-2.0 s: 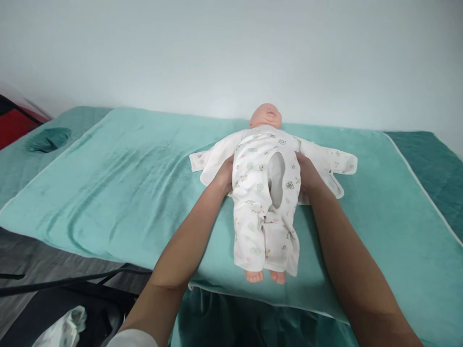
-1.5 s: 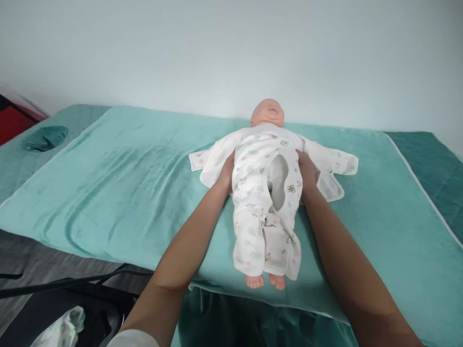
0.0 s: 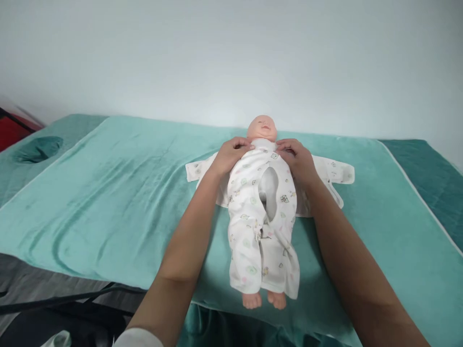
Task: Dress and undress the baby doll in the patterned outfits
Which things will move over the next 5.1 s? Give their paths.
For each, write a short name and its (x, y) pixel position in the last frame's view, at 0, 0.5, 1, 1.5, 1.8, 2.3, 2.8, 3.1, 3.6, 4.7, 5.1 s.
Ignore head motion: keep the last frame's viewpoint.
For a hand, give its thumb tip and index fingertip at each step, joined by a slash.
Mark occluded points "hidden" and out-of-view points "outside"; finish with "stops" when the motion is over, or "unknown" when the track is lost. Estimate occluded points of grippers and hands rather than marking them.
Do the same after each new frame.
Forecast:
white patterned baby shirt: (263, 157) (263, 157) (263, 157) (263, 157) (263, 157) (263, 157) (263, 157) (263, 157) (271, 163) stops
white patterned baby pants: (263, 218) (262, 217) (263, 210) (264, 235) (262, 228) (259, 256) (263, 233) (261, 258) (264, 236) stops
left hand: (254, 147)/(251, 149) (253, 143)/(247, 146) (239, 159)/(247, 153) (235, 192)/(240, 185) (232, 191)/(237, 184) (230, 188)/(234, 182) (230, 188)/(235, 185) (230, 188)/(235, 186) (236, 192)/(240, 186) (247, 202)/(245, 197) (235, 210)/(235, 216)
right hand: (278, 153)/(278, 153) (272, 146)/(278, 149) (283, 157)/(276, 151) (271, 282)/(265, 265) (257, 279)/(254, 279) (258, 328)/(249, 328) (283, 286)/(280, 279) (280, 334)/(276, 332) (292, 226)/(284, 216) (276, 218)/(277, 212) (286, 216)/(288, 218)

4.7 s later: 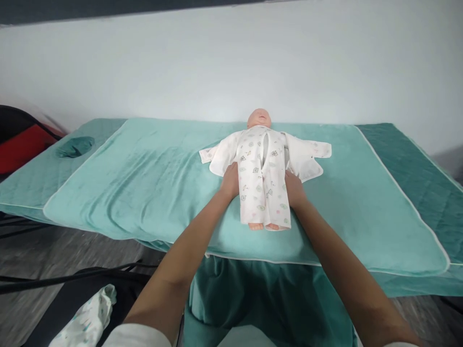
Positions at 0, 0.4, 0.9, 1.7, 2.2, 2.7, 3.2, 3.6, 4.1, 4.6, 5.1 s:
white patterned baby shirt: (264, 147) (264, 149) (263, 151) (259, 151) (257, 155) (260, 155) (259, 161) (261, 164) stops
left hand: (249, 175)/(247, 171) (240, 180)/(240, 185) (218, 171)/(218, 165) (216, 164)/(214, 165) (215, 162)/(217, 167) (240, 142)/(244, 147) (242, 136)/(249, 139) (256, 127)/(259, 129) (258, 126)/(262, 127) (260, 124)/(260, 126) (260, 123)/(260, 126)
right hand: (271, 183)/(272, 180) (279, 181)/(281, 184) (305, 165)/(304, 166) (266, 161)/(269, 165) (260, 136)/(270, 140) (267, 130)/(270, 136) (267, 130)/(266, 132) (267, 130)/(264, 131) (265, 127)/(261, 126) (264, 129)/(261, 126) (262, 132)/(261, 128)

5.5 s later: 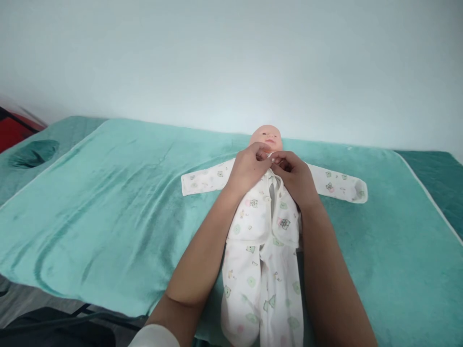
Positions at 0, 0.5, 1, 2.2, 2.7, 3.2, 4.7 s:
left hand: (268, 161)/(273, 152) (265, 162)/(275, 154) (262, 160)/(272, 158) (258, 165)/(270, 158) (258, 166)/(269, 158) (261, 164)/(268, 159) (272, 172)/(266, 174)
right hand: (272, 166)/(271, 159) (274, 162)/(274, 161) (274, 160)/(272, 165) (279, 158)/(277, 171) (275, 159)/(272, 172) (274, 161)/(272, 164) (273, 176)/(272, 178)

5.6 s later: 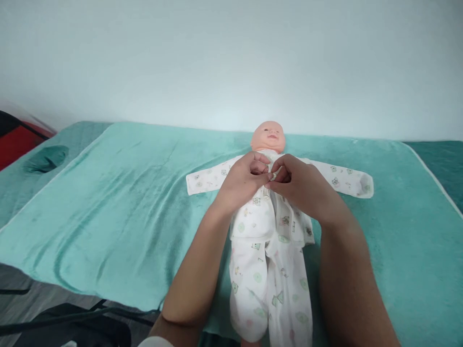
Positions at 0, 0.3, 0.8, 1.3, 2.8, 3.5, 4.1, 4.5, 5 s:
left hand: (275, 177)/(271, 166) (272, 179)/(269, 166) (268, 178)/(274, 171) (275, 197)/(268, 203) (278, 199)/(270, 197) (277, 200)/(271, 198) (274, 200)/(265, 192) (274, 207)/(267, 202) (273, 200)/(272, 204)
right hand: (272, 183)/(273, 179) (273, 186)/(274, 179) (273, 194)/(285, 189) (282, 201)/(305, 216) (275, 197)/(275, 203) (273, 206)/(277, 200) (272, 205)/(275, 198) (271, 194)/(274, 196) (274, 188)/(277, 191)

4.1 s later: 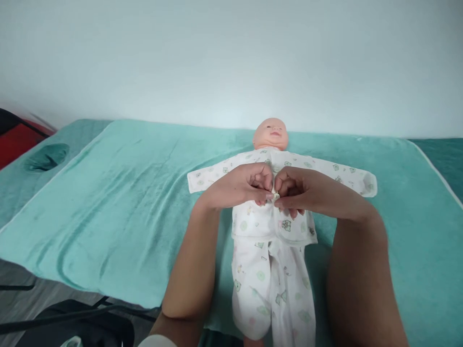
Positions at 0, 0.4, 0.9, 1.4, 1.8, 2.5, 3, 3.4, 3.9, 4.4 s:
left hand: (277, 198)/(268, 190) (277, 205)/(270, 200) (276, 198)/(274, 203) (266, 157)/(277, 150) (268, 161)/(278, 152) (266, 161)/(274, 159) (273, 164)/(270, 173) (268, 163)/(266, 169) (213, 198)/(211, 181) (194, 191)/(195, 172)
right hand: (275, 203)/(278, 196) (274, 193)/(277, 194) (277, 185)/(280, 189) (289, 155)/(287, 156) (280, 160)/(273, 159) (282, 160)/(275, 157) (280, 160)/(278, 160) (278, 162)/(271, 159) (312, 238)/(311, 211) (363, 189)/(374, 189)

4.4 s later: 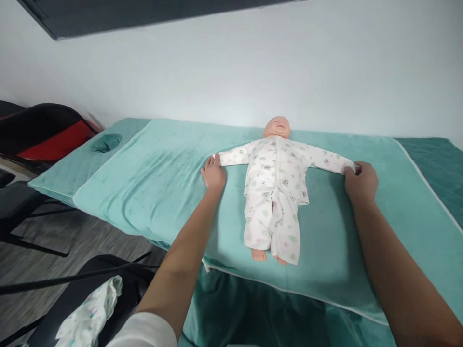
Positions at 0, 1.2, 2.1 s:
left hand: (217, 167)/(217, 154) (232, 207)/(238, 197) (247, 258)/(250, 250)
right hand: (346, 169)/(353, 168) (269, 251)/(263, 244) (300, 266)/(293, 249)

